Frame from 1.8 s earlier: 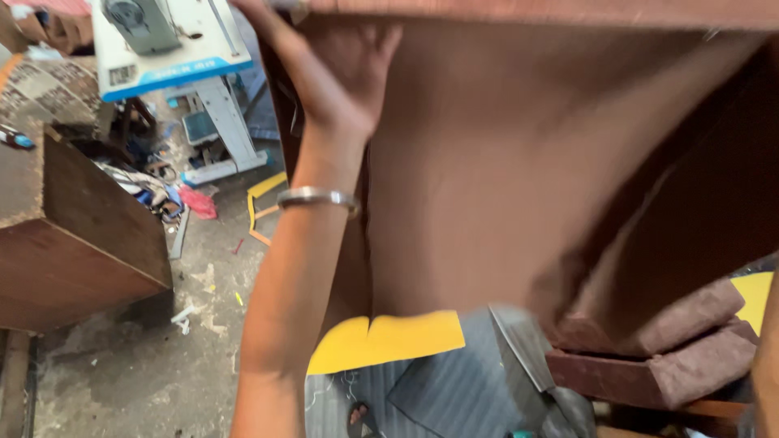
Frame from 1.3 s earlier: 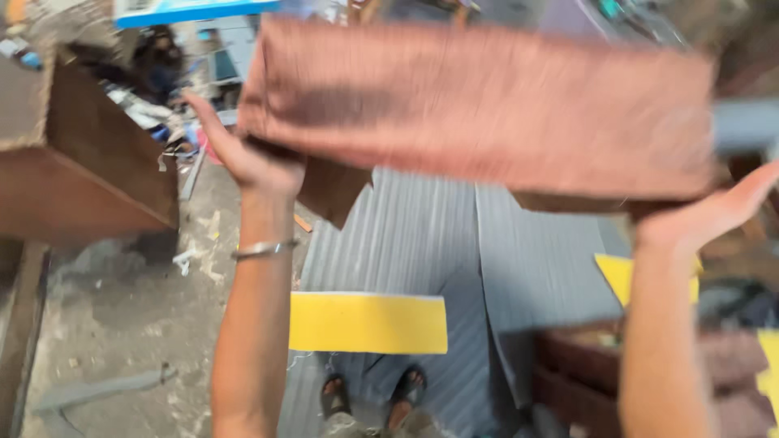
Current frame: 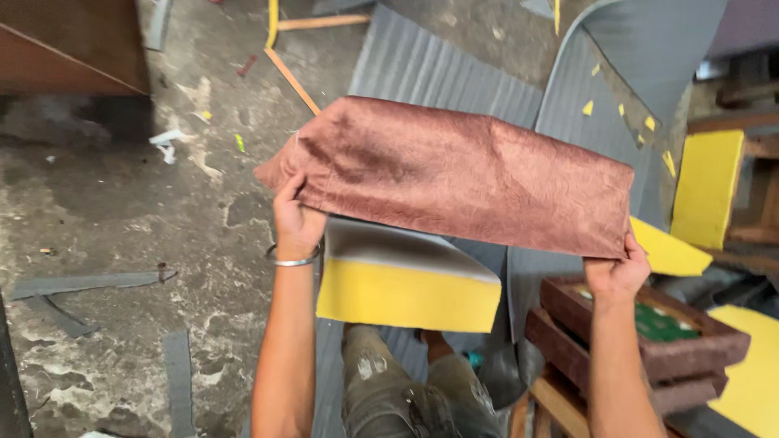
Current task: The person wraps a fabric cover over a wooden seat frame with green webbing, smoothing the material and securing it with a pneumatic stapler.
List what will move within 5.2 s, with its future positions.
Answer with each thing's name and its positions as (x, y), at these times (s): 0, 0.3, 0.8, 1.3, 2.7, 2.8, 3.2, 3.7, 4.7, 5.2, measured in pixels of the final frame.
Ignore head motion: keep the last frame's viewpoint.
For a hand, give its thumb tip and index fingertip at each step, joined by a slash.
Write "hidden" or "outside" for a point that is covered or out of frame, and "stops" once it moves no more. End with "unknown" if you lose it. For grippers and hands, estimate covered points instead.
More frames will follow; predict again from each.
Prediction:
reddish-brown fabric cover: (456, 176) (436, 224) (417, 250) (413, 252) (404, 248) (408, 250) (402, 254) (394, 260) (444, 252) (446, 257)
left hand: (302, 175)/(315, 160) (316, 238)/(319, 224) (308, 283)/(301, 272) (292, 293)/(293, 291) (288, 318)/(283, 310) (288, 312)/(279, 304) (287, 308)/(279, 304) (284, 323)/(278, 322) (477, 253)/(460, 241) (468, 257)/(451, 251)
right hand: (628, 236)/(616, 212) (548, 279)/(547, 271) (489, 322)/(482, 315) (487, 327)/(484, 323) (519, 308)/(517, 296) (530, 308)/(527, 296) (505, 313)/(500, 307) (494, 334)/(489, 327) (489, 294)/(475, 296) (476, 294)/(467, 289)

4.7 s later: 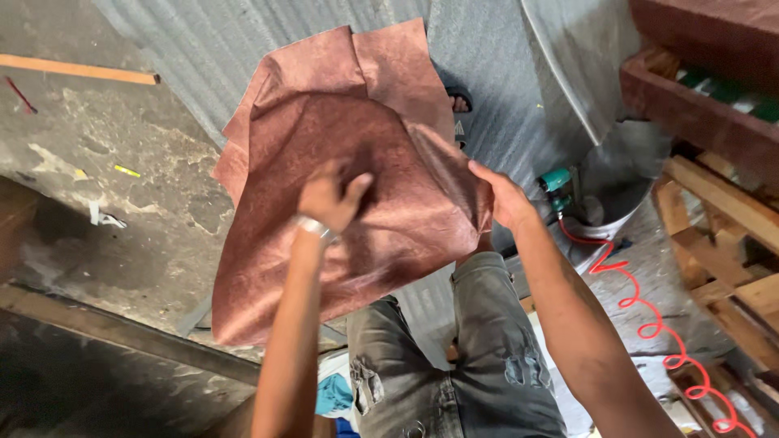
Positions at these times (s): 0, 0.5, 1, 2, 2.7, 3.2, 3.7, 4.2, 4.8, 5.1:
reddish-brown fabric cover: (347, 183) (369, 167) (375, 160) (362, 177) (364, 182) (362, 175) (353, 176) (364, 174) (362, 177) (359, 190)
left hand: (369, 176)/(348, 160) (405, 138)/(385, 138) (406, 165)/(383, 150) (344, 279)/(343, 257) (349, 194)/(329, 193) (336, 180)/(321, 186) (428, 233)/(408, 184) (422, 291)/(415, 265) (416, 295)/(422, 277) (416, 329)/(427, 304)
right hand: (474, 165)/(463, 169) (452, 178)/(441, 172) (477, 198)/(467, 196) (476, 229)/(472, 238) (464, 175)/(450, 177) (443, 163)/(461, 164) (448, 200)/(469, 212) (475, 244)/(472, 250) (473, 248)/(465, 258) (471, 262)/(467, 265)

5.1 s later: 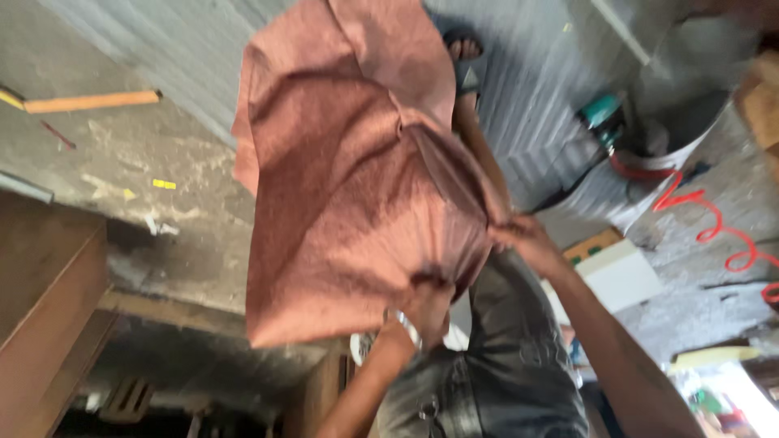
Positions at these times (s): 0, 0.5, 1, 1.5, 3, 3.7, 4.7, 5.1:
reddish-brown fabric cover: (359, 176) (358, 165) (354, 167) (351, 167) (310, 220) (259, 295) (259, 301) (250, 275)
left hand: (438, 313)/(448, 286) (400, 229)/(386, 212) (344, 152)/(332, 170) (340, 154)/(333, 173) (277, 348)/(283, 344) (303, 313)/(307, 307) (273, 317)/(269, 297) (295, 334)/(306, 311)
right hand: (494, 231)/(492, 233) (439, 123)/(438, 121) (428, 113)/(445, 119) (426, 113)/(445, 111) (395, 247)/(390, 203) (264, 302)/(269, 299) (267, 312)/(271, 284) (274, 330)/(276, 294)

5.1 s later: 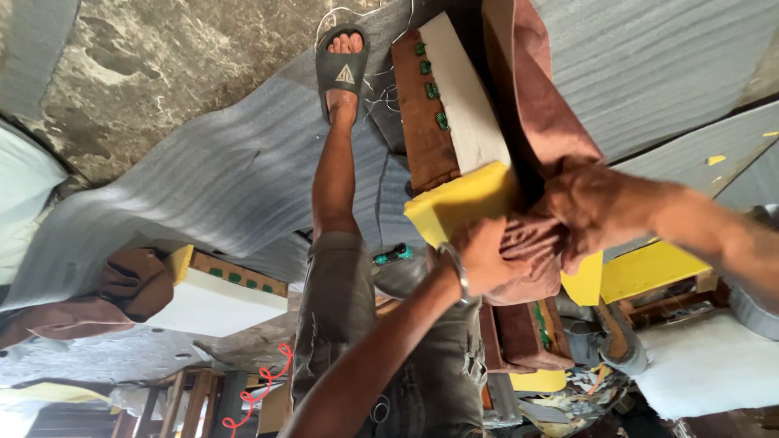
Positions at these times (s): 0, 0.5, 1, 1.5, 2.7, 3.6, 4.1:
reddish-brown fabric cover: (542, 158) (535, 185) (535, 183) (528, 176) (468, 170) (478, 159) (470, 145)
left hand: (528, 267)/(505, 243) (520, 198)/(506, 177) (510, 192)/(500, 179) (506, 171)/(479, 161) (388, 184)/(396, 215) (395, 164)/(400, 194) (400, 181)/(413, 194)
right hand: (567, 266)/(552, 226) (535, 208)/(510, 196) (548, 180)/(543, 157) (520, 153)/(512, 135) (403, 137)/(404, 120) (512, 90)/(521, 94) (481, 38)/(488, 29)

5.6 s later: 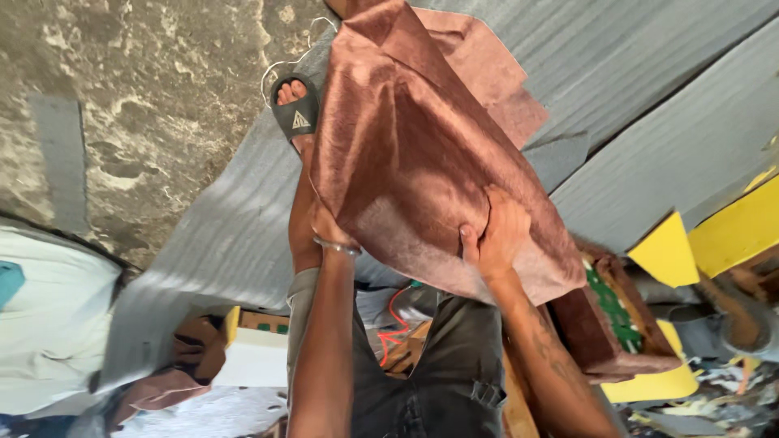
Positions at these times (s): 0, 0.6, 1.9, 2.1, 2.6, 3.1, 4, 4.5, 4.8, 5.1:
reddish-brown fabric cover: (438, 152) (469, 158) (523, 210) (540, 217) (530, 209) (531, 199) (525, 200) (497, 187) (514, 187) (508, 193)
left hand: (330, 189)/(333, 181) (335, 131)/(328, 125) (525, 209)/(509, 192) (543, 207)/(544, 187) (518, 205)/(517, 197) (525, 219)/(531, 216) (512, 222)/(518, 185) (510, 208)/(498, 192) (516, 206)/(502, 189) (513, 201)/(502, 185)
right hand: (463, 223)/(490, 185) (445, 228)/(479, 191) (527, 264)/(520, 251) (541, 265)/(527, 246) (540, 251)/(522, 236) (552, 197)/(542, 193) (540, 243)/(535, 237) (514, 216)/(509, 215) (520, 257)/(510, 242) (497, 304)/(487, 295)

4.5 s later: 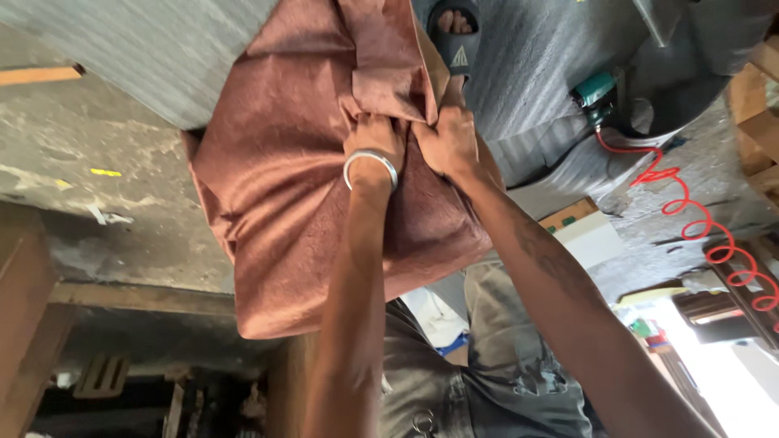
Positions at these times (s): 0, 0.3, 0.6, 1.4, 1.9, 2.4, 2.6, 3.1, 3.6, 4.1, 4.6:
reddish-brown fabric cover: (341, 164) (341, 152) (351, 157) (356, 164) (372, 171) (378, 182) (379, 181) (390, 187) (380, 178) (362, 175) (336, 174)
left hand: (403, 119)/(383, 118) (403, 111)/(379, 111) (396, 109)/(375, 107) (387, 112)/(364, 111) (447, 214)/(446, 180) (445, 237)/(452, 213) (447, 242)/(460, 219) (453, 247)/(448, 200) (420, 244)/(392, 170) (401, 235)/(365, 156) (421, 249)/(368, 175)
right hand: (416, 119)/(428, 106) (447, 174)/(452, 141) (495, 231)/(490, 218) (506, 207)/(483, 199) (508, 223)/(485, 233) (479, 260)/(471, 245) (474, 259)/(464, 252) (465, 269)/(455, 231) (482, 241)/(475, 229) (480, 219)/(473, 209) (468, 172)/(456, 168)

